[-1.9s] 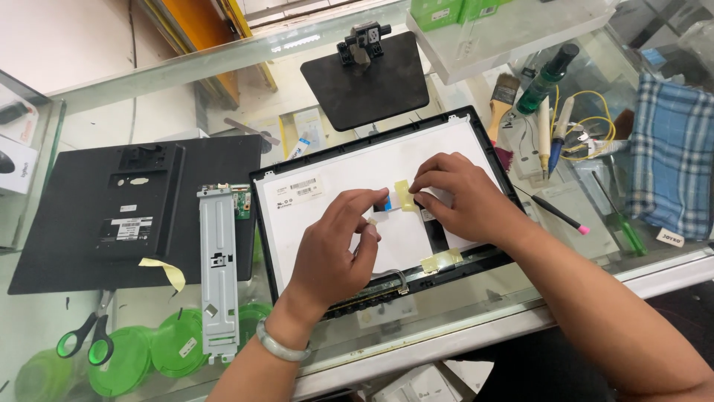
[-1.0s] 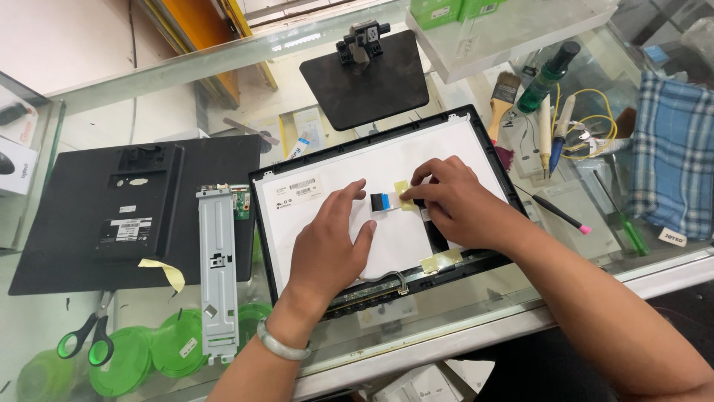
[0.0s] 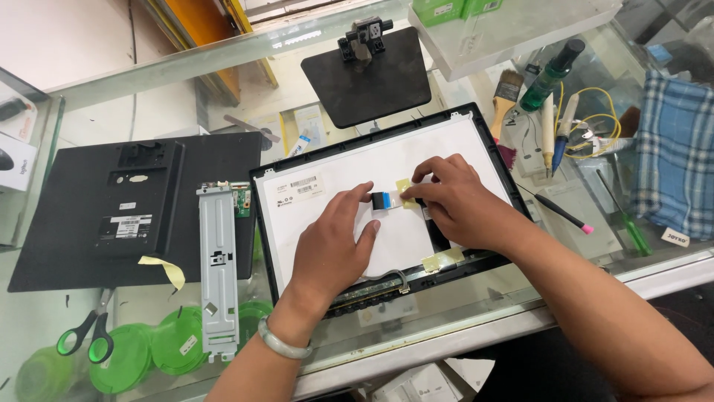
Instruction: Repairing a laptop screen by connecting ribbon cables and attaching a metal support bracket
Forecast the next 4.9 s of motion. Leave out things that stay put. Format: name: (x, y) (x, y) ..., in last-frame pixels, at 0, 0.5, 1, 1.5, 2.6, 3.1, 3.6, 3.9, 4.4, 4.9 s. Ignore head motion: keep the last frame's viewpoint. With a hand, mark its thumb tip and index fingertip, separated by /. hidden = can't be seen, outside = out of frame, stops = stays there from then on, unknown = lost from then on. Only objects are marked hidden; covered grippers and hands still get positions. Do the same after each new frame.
left hand: (372, 227)/(367, 185) (374, 227)/(371, 187) (376, 227)/(375, 193) (373, 228)/(372, 206) (373, 225)/(376, 208) (377, 224)/(382, 212) (386, 227)/(394, 202) (383, 225)/(389, 201) (379, 227)/(386, 202) (378, 234)/(382, 206)
right hand: (432, 202)/(407, 200) (430, 200)/(406, 198) (426, 196)/(412, 202) (420, 190)/(414, 193) (401, 200)/(388, 194) (400, 201)/(377, 182) (403, 200)/(383, 191) (407, 193)/(389, 193) (409, 201)/(401, 205) (412, 195)/(407, 202)

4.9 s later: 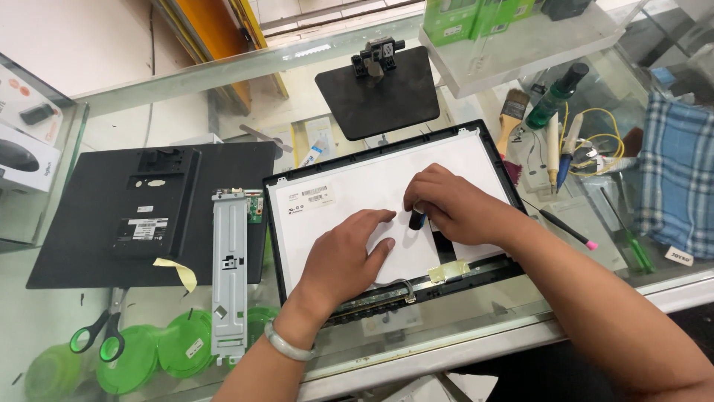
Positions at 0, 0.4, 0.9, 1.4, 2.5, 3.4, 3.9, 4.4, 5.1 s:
grey metal support bracket: (230, 275) (230, 275) (230, 275) (230, 275) (219, 232) (314, 221) (346, 200) (402, 202) (406, 207)
ribbon cable with blue tip and yellow tape: (419, 217) (426, 221) (417, 207) (418, 207) (414, 208) (384, 218) hidden hidden hidden
left hand: (387, 244)/(391, 217) (388, 245)/(392, 218) (373, 234)/(382, 199) (279, 219)/(309, 187) (238, 217)/(179, 176) (270, 188)/(256, 182) (336, 210)/(309, 177) (398, 250)/(379, 199) (397, 249)/(385, 205)
right hand: (420, 207)/(415, 213) (427, 203)/(413, 210) (423, 210)/(399, 198) (416, 222)/(396, 197) (427, 189)/(409, 177) (401, 222)/(380, 215) (404, 239)/(386, 224) (422, 234)/(410, 224) (426, 243)/(419, 230)

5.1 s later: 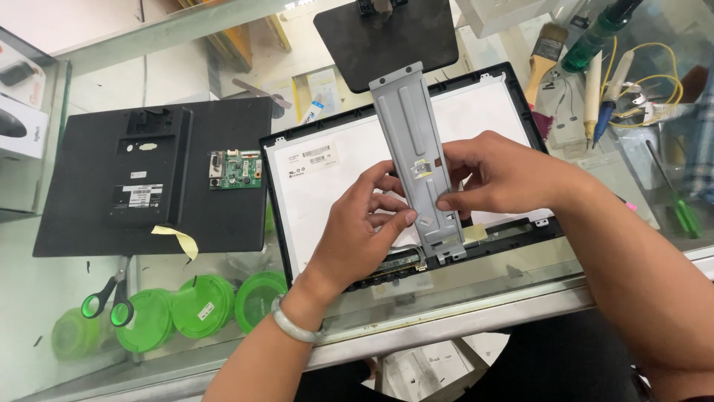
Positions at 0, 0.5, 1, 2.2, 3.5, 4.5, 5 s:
grey metal support bracket: (418, 168) (414, 164) (409, 169) (417, 163) (419, 167) (406, 171) (400, 175)
left hand: (408, 214)/(394, 165) (401, 208)/(383, 155) (405, 208)/(385, 150) (408, 211)/(390, 152) (409, 213)/(388, 155) (417, 218)/(388, 171) (413, 222)/(387, 177)
right hand: (439, 207)/(432, 192) (437, 203)/(431, 188) (432, 228)/(421, 194) (417, 181)/(416, 144) (423, 182)/(425, 150) (428, 195)/(410, 164) (456, 172)/(448, 160)

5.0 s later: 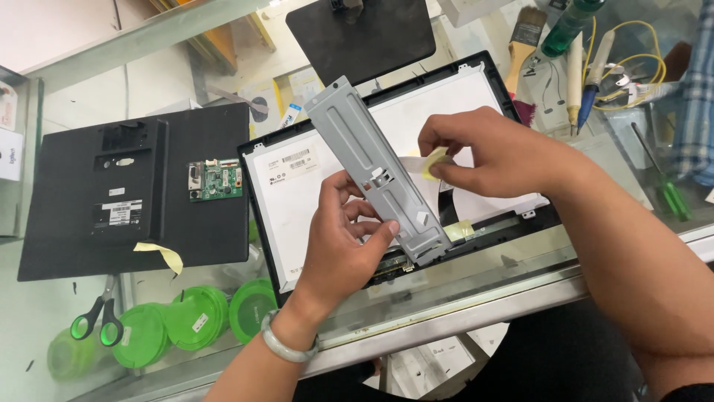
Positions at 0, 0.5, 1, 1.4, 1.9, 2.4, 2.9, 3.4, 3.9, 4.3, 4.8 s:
grey metal support bracket: (379, 176) (377, 176) (402, 173) (403, 172) (400, 176) (394, 180) (395, 180) (394, 179) (400, 178) stops
ribbon cable with blue tip and yellow tape: (432, 164) (456, 178) (420, 167) (419, 170) (414, 169) (425, 169) (430, 170) (419, 170) (410, 164) stops
left hand: (395, 224)/(366, 179) (387, 219)/(362, 175) (395, 211)/(372, 163) (393, 211)/(370, 162) (396, 211)/(374, 167) (391, 212)/(371, 172) (390, 213)/(372, 171) (398, 212)/(365, 165) (397, 217)/(364, 159) stops
right hand: (437, 169)/(428, 158) (481, 157)/(466, 162) (429, 166)/(414, 161) (426, 167)/(414, 159) (428, 179)/(416, 163) (446, 190)/(430, 175) (447, 197)/(430, 193) (444, 199)/(431, 195) (442, 188)/(438, 170) (437, 183)/(424, 159) (414, 149)/(411, 131)

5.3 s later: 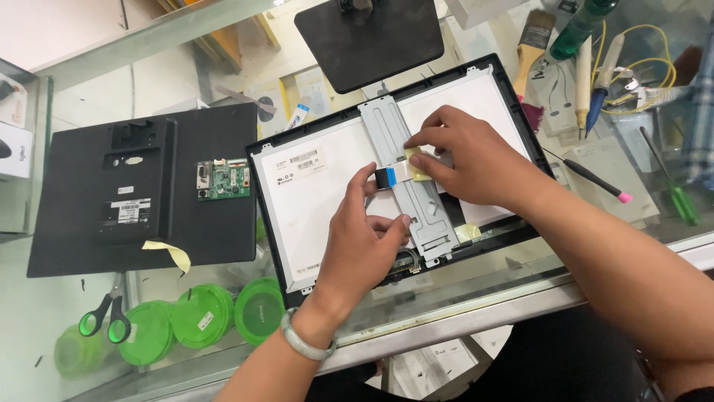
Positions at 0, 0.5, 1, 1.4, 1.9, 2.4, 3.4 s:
grey metal support bracket: (408, 181) (409, 181) (412, 182) (412, 183) (412, 181) (415, 186) (429, 172)
ribbon cable with blue tip and yellow tape: (416, 166) (412, 171) (422, 167) (422, 167) (422, 167) (422, 167) (454, 197)
left hand: (403, 220)/(371, 168) (402, 219)/(361, 170) (403, 217)/(377, 171) (404, 217)/(380, 172) (408, 216)/(376, 170) (412, 223)/(376, 172) (426, 236)/(412, 201)
right hand: (415, 159)/(410, 144) (410, 166)/(406, 154) (425, 92)/(409, 87) (402, 94)/(395, 93) (389, 113)/(388, 100) (386, 111)/(387, 97) (412, 107)/(448, 86)

